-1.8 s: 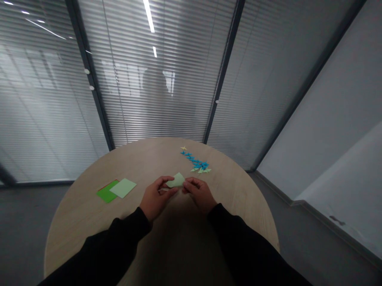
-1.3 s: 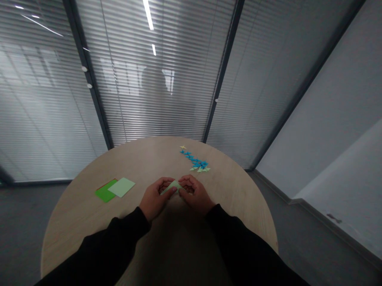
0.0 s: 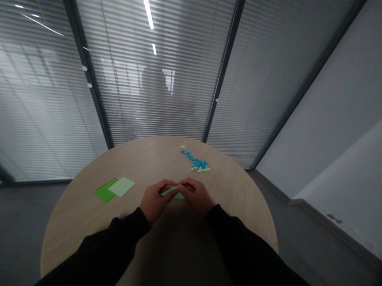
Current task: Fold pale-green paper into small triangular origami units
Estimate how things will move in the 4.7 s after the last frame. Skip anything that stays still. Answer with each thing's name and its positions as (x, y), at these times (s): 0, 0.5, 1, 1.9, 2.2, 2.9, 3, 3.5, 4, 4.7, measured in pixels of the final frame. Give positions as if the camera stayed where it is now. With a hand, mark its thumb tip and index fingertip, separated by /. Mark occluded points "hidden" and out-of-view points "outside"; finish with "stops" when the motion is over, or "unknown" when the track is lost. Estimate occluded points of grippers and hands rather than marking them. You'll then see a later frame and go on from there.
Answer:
pale-green origami paper: (174, 191) (175, 188) (174, 188) (171, 189) (171, 189) (173, 184) (173, 184) (175, 180) (177, 179) (171, 186)
left hand: (178, 189)/(176, 186) (173, 183)/(170, 177) (169, 179)/(169, 178) (168, 178)/(168, 180) (172, 181)/(172, 188) (176, 184)/(175, 191) (175, 184)/(175, 191) (178, 188)/(177, 192) (179, 191)/(176, 196) (168, 180)/(168, 189)
right hand: (178, 187)/(177, 189) (182, 184)/(183, 186) (181, 186)/(182, 189) (178, 188)/(178, 190) (177, 187)/(178, 190) (180, 184)/(181, 186) (180, 184)/(181, 186) (182, 181)/(183, 184) (185, 179)/(185, 182) (178, 184)/(178, 187)

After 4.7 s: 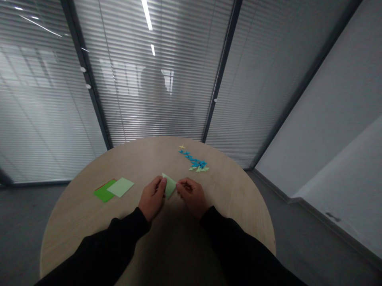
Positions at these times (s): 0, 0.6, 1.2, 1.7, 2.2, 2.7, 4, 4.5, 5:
pale-green origami paper: (169, 186) (165, 188) (166, 189) (166, 191) (166, 191) (166, 191) (176, 178) (176, 183) (172, 178)
left hand: (167, 180)/(167, 189) (163, 178)/(163, 183) (165, 180)/(165, 184) (164, 179)/(165, 183) (164, 179)/(165, 184) (164, 179)/(165, 183) (169, 183)/(169, 189) (168, 191)/(175, 180) (169, 182)/(170, 184)
right hand: (177, 184)/(177, 187) (171, 190)/(172, 194) (170, 191)/(171, 196) (170, 193)/(171, 198) (169, 193)/(170, 198) (170, 193)/(171, 199) (180, 180)/(181, 186) (182, 182)/(183, 189) (176, 185)/(175, 178)

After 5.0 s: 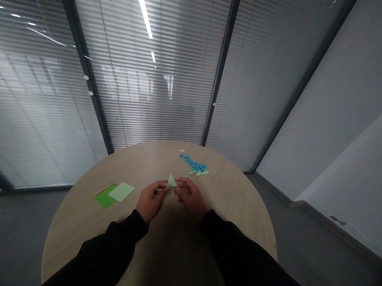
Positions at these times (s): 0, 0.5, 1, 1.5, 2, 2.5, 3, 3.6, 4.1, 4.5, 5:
pale-green origami paper: (172, 182) (173, 182) (175, 186) (173, 184) (170, 184) (170, 184) (171, 187) (173, 188) (175, 192) stops
left hand: (169, 186)/(170, 188) (172, 185)/(169, 181) (171, 186)/(172, 186) (168, 183)/(168, 186) (165, 182)/(163, 187) (166, 183)/(164, 185) (173, 189)/(170, 180) (174, 190)/(170, 184) (174, 191)/(171, 186) (174, 190)/(171, 187) (170, 186)/(169, 183)
right hand: (176, 189)/(175, 182) (174, 188)/(177, 191) (181, 183)/(182, 188) (182, 191)/(178, 180) (178, 190)/(173, 188) (176, 191)/(174, 190) (175, 191)/(178, 187) (177, 188)/(179, 189) (177, 188)/(177, 189) (178, 187)/(178, 188) (179, 187)/(181, 191)

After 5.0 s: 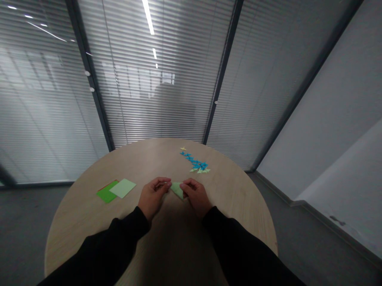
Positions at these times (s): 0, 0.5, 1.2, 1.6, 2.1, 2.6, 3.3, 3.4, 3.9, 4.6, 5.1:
pale-green origami paper: (177, 189) (174, 188) (172, 187) (173, 185) (177, 181) (179, 180) (171, 185) (170, 186) (169, 188) stops
left hand: (172, 184)/(170, 181) (170, 181)/(170, 181) (172, 182)/(172, 190) (176, 184)/(173, 193) (179, 188)/(177, 196) (180, 191)/(178, 199) (168, 178)/(169, 185) (166, 177)/(168, 184) (166, 176)/(168, 181) (165, 176)/(167, 181) (165, 177)/(165, 179)
right hand: (180, 185)/(183, 188) (179, 187)/(181, 190) (177, 187)/(179, 190) (179, 185)/(180, 189) (182, 182)/(183, 187) (185, 181)/(185, 185) (175, 187)/(176, 192) (174, 189)/(176, 193) (173, 191)/(175, 195) (172, 192)/(174, 196) (172, 191)/(173, 197)

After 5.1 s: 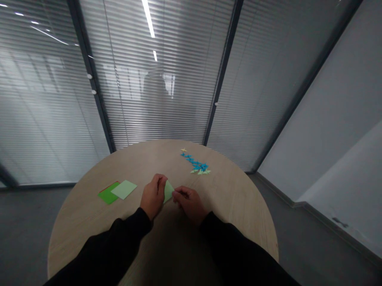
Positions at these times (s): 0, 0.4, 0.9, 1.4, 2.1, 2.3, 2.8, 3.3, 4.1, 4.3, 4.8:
pale-green origami paper: (168, 191) (175, 182) (175, 185) (177, 179) (174, 180) (174, 180) (174, 184) (175, 187) (176, 194) (178, 198) (172, 195)
left hand: (166, 178)/(166, 180) (174, 185)/(172, 180) (171, 183)/(168, 183) (170, 186)/(173, 179) (174, 186)/(172, 187) (173, 185)/(171, 188) (176, 187)/(170, 188) (174, 186)/(172, 182) (177, 190)/(176, 186) (179, 193)/(178, 186) (174, 184)/(174, 187)
right hand: (173, 192)/(174, 198) (174, 191)/(178, 196) (182, 185)/(185, 186) (182, 187)/(178, 183) (178, 189)/(180, 185) (180, 186)/(181, 187) (180, 186)/(183, 186) (179, 187)/(178, 186) (177, 189)/(178, 189) (177, 189)/(177, 190) (178, 186)/(179, 189)

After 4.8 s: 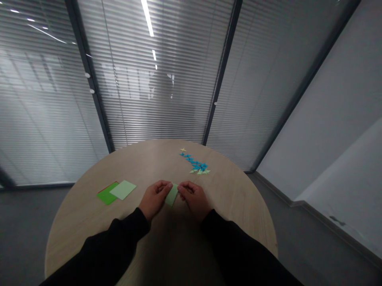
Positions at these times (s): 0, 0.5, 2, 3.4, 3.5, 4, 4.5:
left hand: (174, 184)/(174, 187) (172, 185)/(172, 190) (171, 185)/(171, 189) (172, 186)/(171, 192) (173, 187)/(171, 193) (173, 189)/(171, 196) (174, 188)/(174, 194)
right hand: (178, 186)/(179, 189) (178, 187)/(178, 190) (173, 192)/(175, 199) (175, 189)/(175, 191) stops

